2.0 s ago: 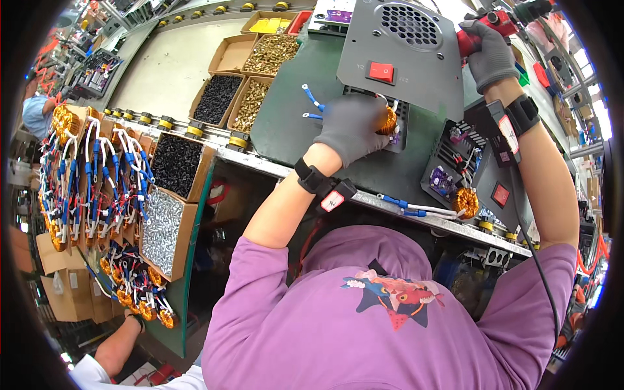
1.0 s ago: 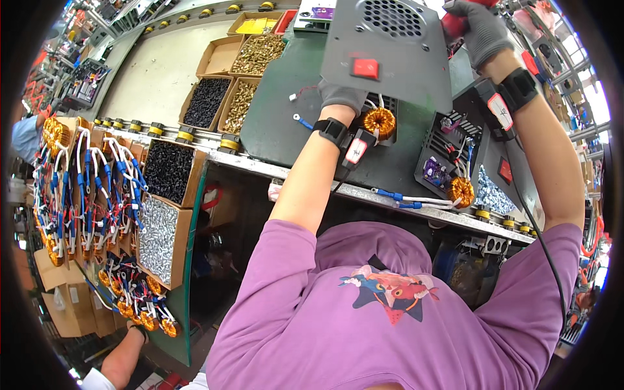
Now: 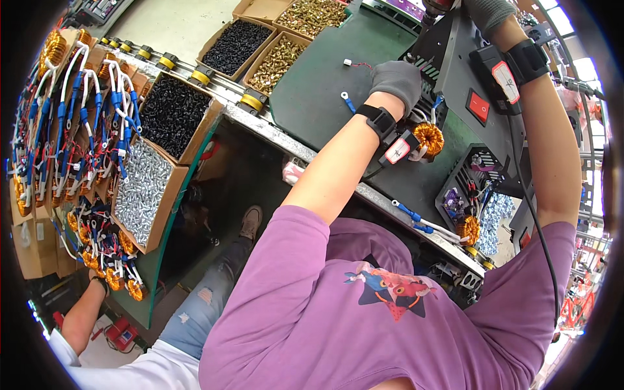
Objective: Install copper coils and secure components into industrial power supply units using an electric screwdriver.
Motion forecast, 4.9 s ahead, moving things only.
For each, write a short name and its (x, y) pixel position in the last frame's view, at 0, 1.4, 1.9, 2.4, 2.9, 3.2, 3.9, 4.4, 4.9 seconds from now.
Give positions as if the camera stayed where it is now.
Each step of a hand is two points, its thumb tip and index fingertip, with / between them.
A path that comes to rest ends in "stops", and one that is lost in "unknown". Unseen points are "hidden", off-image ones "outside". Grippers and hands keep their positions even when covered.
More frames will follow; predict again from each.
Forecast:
red electric screwdriver: (441, 6) hidden (552, 35) hidden hidden hidden hidden hidden hidden
gray power supply chassis with fan: (463, 88) (439, 150) (440, 141) (465, 119) (449, 115) (436, 128) (427, 119) (423, 124) (425, 127)
copper coil with white and blue leads: (427, 138) (427, 138) (427, 138) (427, 138) (450, 179) (461, 141) (480, 167) (439, 137) (416, 142)
left hand: (408, 82)/(407, 82) (419, 129)/(414, 118) (419, 125)/(417, 115) (422, 176)/(443, 156) (404, 182)/(419, 150) (468, 89)/(464, 83) (468, 130)/(475, 131) (429, 73)/(430, 61) (386, 114)/(385, 100)

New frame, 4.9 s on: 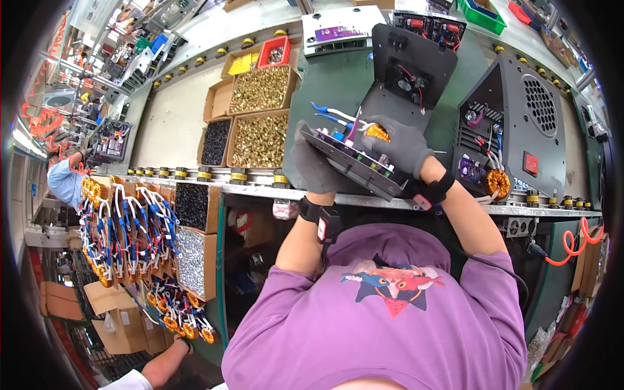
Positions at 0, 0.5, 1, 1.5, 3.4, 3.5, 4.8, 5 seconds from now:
gray power supply chassis with fan: (388, 112) (372, 113) (320, 85) (325, 90) stops
gray power supply chassis with fan: (512, 127) (512, 127) (512, 127) (515, 126) (500, 132) (500, 132) (461, 119) (468, 111)
copper coil with white and blue leads: (376, 134) (364, 133) (299, 97) stops
copper coil with white and blue leads: (497, 183) (497, 183) (497, 183) (492, 182) (494, 139) (494, 139) (449, 130) (454, 127)
left hand: (316, 134)/(314, 122) (291, 114)/(301, 110) (338, 174)/(331, 154) (458, 185)/(467, 156) (478, 97)/(473, 92) (476, 106)/(472, 104) (387, 68)/(397, 70) (377, 81)/(387, 87)
right hand: (366, 140)/(369, 123) (390, 167)/(380, 126) (369, 146)/(350, 130) (489, 192)/(492, 170) (525, 164)/(529, 136) (520, 157)/(524, 128) (453, 178)/(466, 137) (475, 151)/(472, 133)

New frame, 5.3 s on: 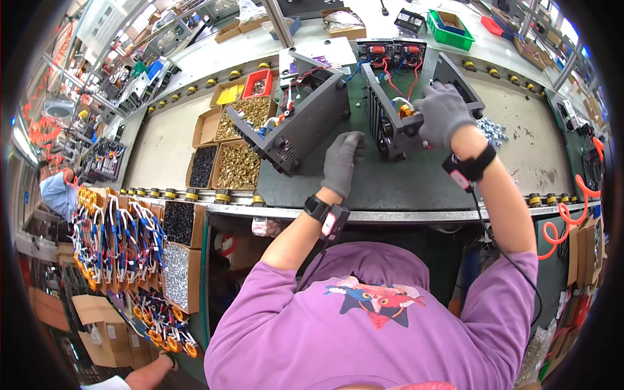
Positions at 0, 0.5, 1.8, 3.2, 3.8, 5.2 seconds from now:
silver screwdriver with orange coiled hose: hidden hidden hidden (372, 205) (359, 197) (353, 191)
left hand: (353, 134)/(362, 136) (232, 207)/(232, 207) (162, 276)/(160, 273) (306, 156)/(316, 168) (307, 163)/(309, 168) (304, 102)/(280, 123)
right hand: (433, 125)/(421, 109) (510, 248)/(503, 243) (495, 257)/(480, 228) (388, 234)/(362, 193) (374, 228)/(355, 183) (358, 212)/(347, 175)

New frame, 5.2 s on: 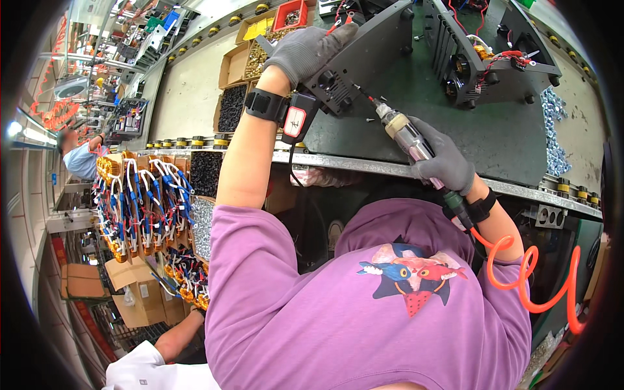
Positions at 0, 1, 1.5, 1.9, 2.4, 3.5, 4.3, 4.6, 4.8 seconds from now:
gray power supply chassis with fan: (356, 54) (346, 46) (346, 46) (346, 46) (352, 48) (343, 40) stops
silver screwdriver with orange coiled hose: (411, 141) (438, 160) (429, 162) (425, 153) (415, 146) (469, 169) (497, 193) (503, 185) (495, 181)
left hand: (354, 30)/(322, 55) (371, 117)/(369, 118) (358, 95)/(370, 92) (346, 96)/(359, 98) (321, 46)/(315, 51) (389, 103)/(387, 101) (475, 114)/(470, 113) (507, 68)/(481, 43) (514, 60)/(477, 48)
right hand: (418, 169)/(404, 120) (445, 199)/(433, 140) (435, 208)/(425, 139) (443, 198)/(416, 130) (422, 179)/(409, 121) (477, 205)/(461, 141) (496, 235)/(501, 165) (499, 211)/(503, 158) (490, 204)/(496, 153)

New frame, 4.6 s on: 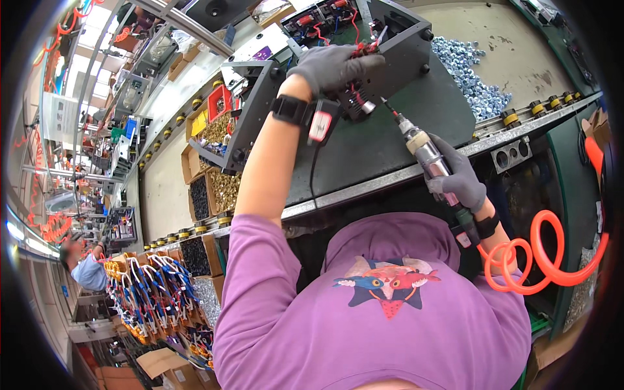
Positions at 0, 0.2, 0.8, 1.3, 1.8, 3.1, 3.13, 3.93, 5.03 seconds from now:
silver screwdriver with orange coiled hose: (431, 161) (424, 162) (420, 157) (418, 153) (434, 141) (420, 188) (422, 188) (424, 155) (470, 184)
left hand: (376, 61)/(351, 54) (379, 49)/(352, 60) (376, 47)/(351, 63) (375, 38)/(358, 49) (204, 274)/(203, 272) (338, 114)/(359, 125) (336, 113)/(357, 123) (376, 69)/(376, 54) (325, 59)/(330, 49)
right hand: (435, 187)/(424, 137) (425, 185)/(416, 137) (424, 181)/(415, 134) (420, 174)/(411, 131) (437, 162)/(429, 120) (438, 229)/(412, 160) (439, 229)/(412, 161) (431, 181)/(418, 131) (492, 215)/(461, 162)

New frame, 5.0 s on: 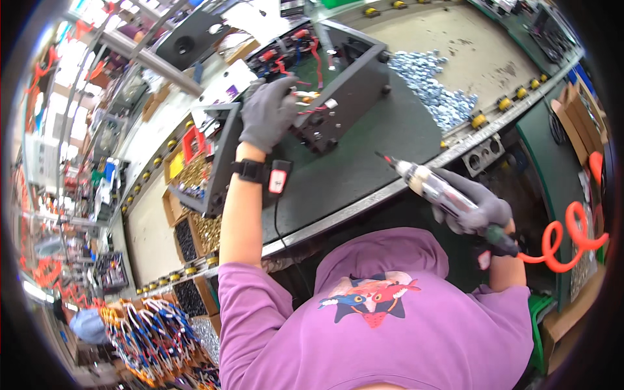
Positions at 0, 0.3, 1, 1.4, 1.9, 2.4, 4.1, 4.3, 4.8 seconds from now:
gray power supply chassis with fan: (215, 156) (215, 156) (215, 156) (215, 156) (220, 168) (206, 183) (231, 193) stops
gray power supply chassis with fan: (331, 88) (337, 89) (357, 139) (348, 103) (323, 119) stops
copper coil with white and blue leads: (208, 183) (208, 183) (208, 183) (215, 190) (224, 199) (221, 163) (288, 171) stops
copper coil with white and blue leads: (310, 97) (312, 101) (348, 167) (399, 92) (387, 101) stops
silver screwdriver with orange coiled hose: (444, 195) (501, 204) hidden hidden hidden hidden hidden hidden hidden
circuit board module with red capacitors: (283, 51) (283, 51) (283, 51) (283, 51) (283, 51) hidden (195, 67) (199, 75) (239, 115)
left hand: (290, 95)/(294, 84) (294, 90)/(296, 90) (350, 207)/(333, 185) (267, 149)/(241, 122) (213, 210)/(216, 212) (207, 233)/(190, 226) (143, 124)/(155, 96) (149, 129)/(162, 104) (203, 136)/(192, 135)
right hand: (469, 222)/(433, 175) (505, 192)/(493, 197) (442, 88)/(410, 77) (355, 118)/(367, 115) (257, 138)/(256, 139) (231, 221)/(221, 212) (174, 30)/(191, 27) (187, 33)/(204, 42) (262, 53)/(275, 38)

